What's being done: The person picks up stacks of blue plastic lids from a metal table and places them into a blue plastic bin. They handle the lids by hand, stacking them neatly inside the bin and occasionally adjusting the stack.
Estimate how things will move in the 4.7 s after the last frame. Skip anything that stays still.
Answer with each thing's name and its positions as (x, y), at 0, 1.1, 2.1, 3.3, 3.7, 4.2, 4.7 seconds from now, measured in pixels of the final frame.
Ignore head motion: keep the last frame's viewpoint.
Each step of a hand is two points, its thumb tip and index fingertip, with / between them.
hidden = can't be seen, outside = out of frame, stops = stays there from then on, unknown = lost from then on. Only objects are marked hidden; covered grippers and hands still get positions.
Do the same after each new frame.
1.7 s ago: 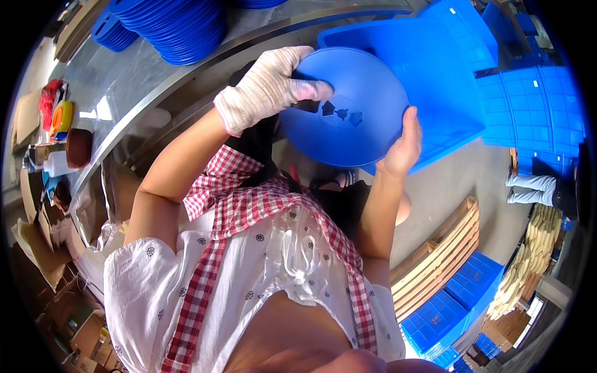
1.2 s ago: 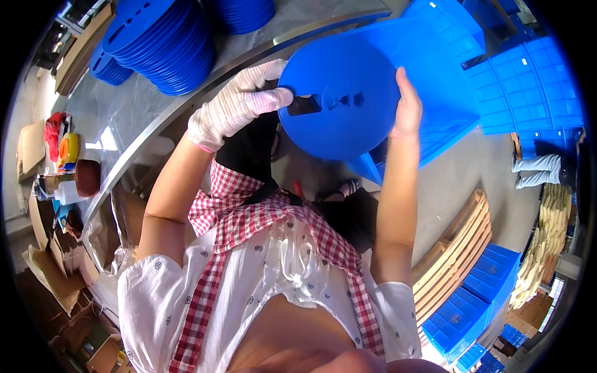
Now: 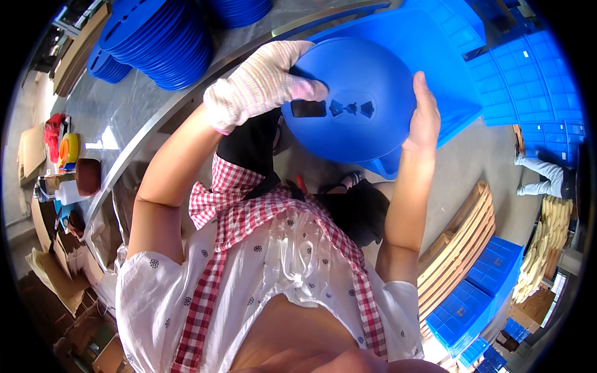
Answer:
stack of round blue plastic lids: (349, 101) (303, 108) (314, 120) (321, 86) (319, 114) (315, 120) (306, 137)
left hand: (328, 95)/(334, 65) (261, 89)/(269, 80) (286, 105)/(285, 98) (305, 98)/(284, 71) (300, 109)/(287, 78) (290, 80)/(293, 79) (322, 103)/(308, 81)
right hand: (421, 70)/(391, 74) (378, 96)/(350, 87) (378, 100)/(353, 98) (357, 102)/(378, 82) (362, 108)/(370, 87) (375, 113)/(367, 89) (360, 119)/(346, 95)

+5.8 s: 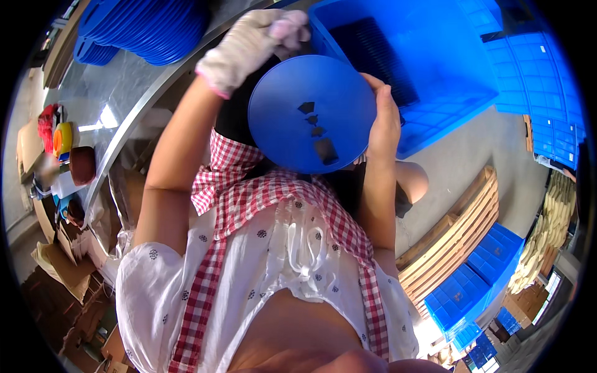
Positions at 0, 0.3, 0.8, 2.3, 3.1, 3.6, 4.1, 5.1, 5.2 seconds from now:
stack of round blue plastic lids: (312, 114) (330, 97) (334, 99) (350, 95) (351, 97) (416, 111) (429, 123) hidden hidden
left hand: (300, 21)/(303, 34) (261, 60)/(278, 57) (296, 90)/(299, 62) (285, 41)/(314, 44) (329, 46)/(340, 52) (375, 56)/(378, 38) (361, 90)/(370, 77) (349, 79)/(355, 73) (338, 78)/(346, 71)
right hand: (390, 86)/(357, 75) (407, 88)/(381, 71) (409, 97)/(383, 79) (416, 115)/(391, 92) (384, 119)/(382, 105) (437, 118)/(448, 114) (443, 118)/(455, 116) (472, 174)/(457, 125) (467, 247)/(459, 205)

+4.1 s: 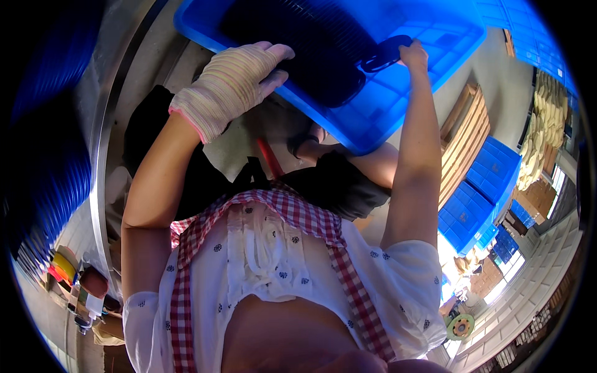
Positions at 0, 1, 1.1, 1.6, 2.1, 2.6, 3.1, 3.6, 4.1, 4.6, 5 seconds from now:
stack of round blue plastic lids: (27, 174) (27, 174) (27, 174) (27, 174) (27, 174) (23, 165) (31, 154) (39, 222) (106, 245) (284, 63) (301, 53)
left hand: (279, 72)/(286, 50) (266, 57)/(271, 46) (248, 68)/(255, 56) (57, 199)/(57, 182) (27, 169)/(32, 171) (34, 156)/(39, 154) (42, 157)/(45, 159) (36, 219)/(30, 215) (81, 165)/(74, 135) (249, 48)/(259, 26) (264, 37)/(273, 23)
right hand: (401, 47)/(415, 41) (359, 285)/(319, 271) (327, 357)/(292, 358) outside outside (191, 133)/(186, 133) (187, 132)/(184, 132) (194, 111)/(191, 114) (252, 100)/(241, 62) (326, 91)/(349, 55) (323, 68)/(368, 32)

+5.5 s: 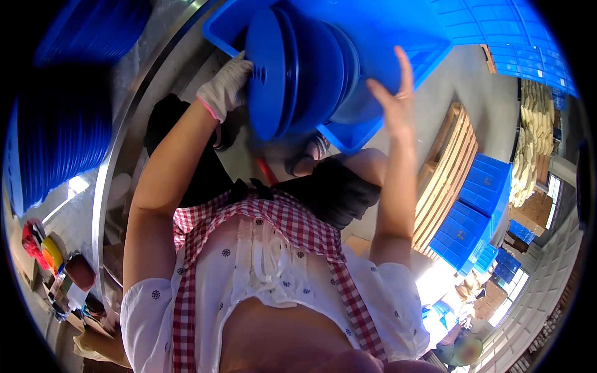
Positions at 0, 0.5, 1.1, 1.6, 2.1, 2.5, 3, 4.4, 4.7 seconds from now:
stack of round blue plastic lids: (300, 73) (287, 58) (287, 61) (288, 57) (296, 49) (288, 53) (208, 86) (227, 116) (229, 114)
left hand: (269, 59)/(270, 49) (252, 45)/(254, 36) (249, 47)/(253, 39) (253, 44)/(256, 39) (259, 48)/(268, 39) (254, 53)/(266, 47) (261, 59)/(270, 43) (285, 57)/(294, 55) (287, 59)/(294, 56)
right hand: (369, 81)/(396, 47) (391, 80)/(396, 66) (372, 76)/(385, 68) (361, 56)/(361, 45) (359, 42)/(352, 16) (372, 44)/(360, 18) (356, 51)/(378, 18) (380, 80)/(384, 76) (372, 80)/(381, 76)

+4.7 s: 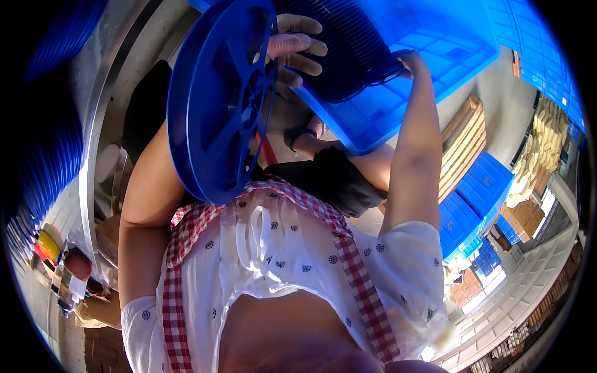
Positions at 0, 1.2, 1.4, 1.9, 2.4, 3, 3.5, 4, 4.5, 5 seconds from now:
stack of round blue plastic lids: (224, 98) (340, 74) (408, 61) (392, 83) (386, 74) hidden hidden hidden hidden hidden
left hand: (306, 38)/(314, 30) (312, 48)/(305, 31) (318, 47)/(303, 22) (322, 69)/(323, 52) (327, 83)/(331, 69) (325, 94)/(328, 82) (320, 104)/(326, 91) (321, 104)/(326, 89) (311, 78)/(312, 66) (286, 86)/(293, 70)
right hand: (394, 57)/(405, 54) (372, 77)/(390, 32) (425, 57)/(431, 35) (406, 70)/(408, 75) (405, 59)/(408, 54) (391, 49)/(402, 51) (391, 37)/(391, 45) (378, 33)/(382, 34) (342, 370)/(330, 370) outside

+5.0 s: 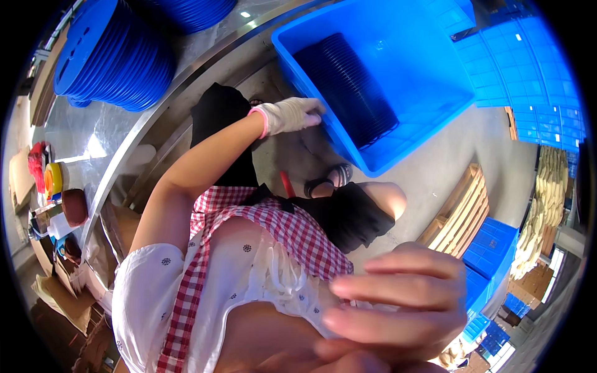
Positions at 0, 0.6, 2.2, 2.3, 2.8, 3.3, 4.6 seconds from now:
stack of round blue plastic lids: (79, 101) (79, 101) (79, 101) (79, 101) (79, 101) (79, 101) (100, 73)
left hand: (317, 120)/(323, 113) (336, 144)/(343, 138) (307, 124)/(311, 116) (305, 125)/(310, 118) (306, 125)/(309, 118) (257, 149)/(271, 132) (94, 91)/(92, 101)
right hand: (332, 336)/(331, 329) (348, 45)/(359, 43) (390, 197)/(391, 197) (382, 197)/(383, 196) (353, 211)/(357, 212) (305, 164)/(304, 157) (305, 186)/(307, 183)

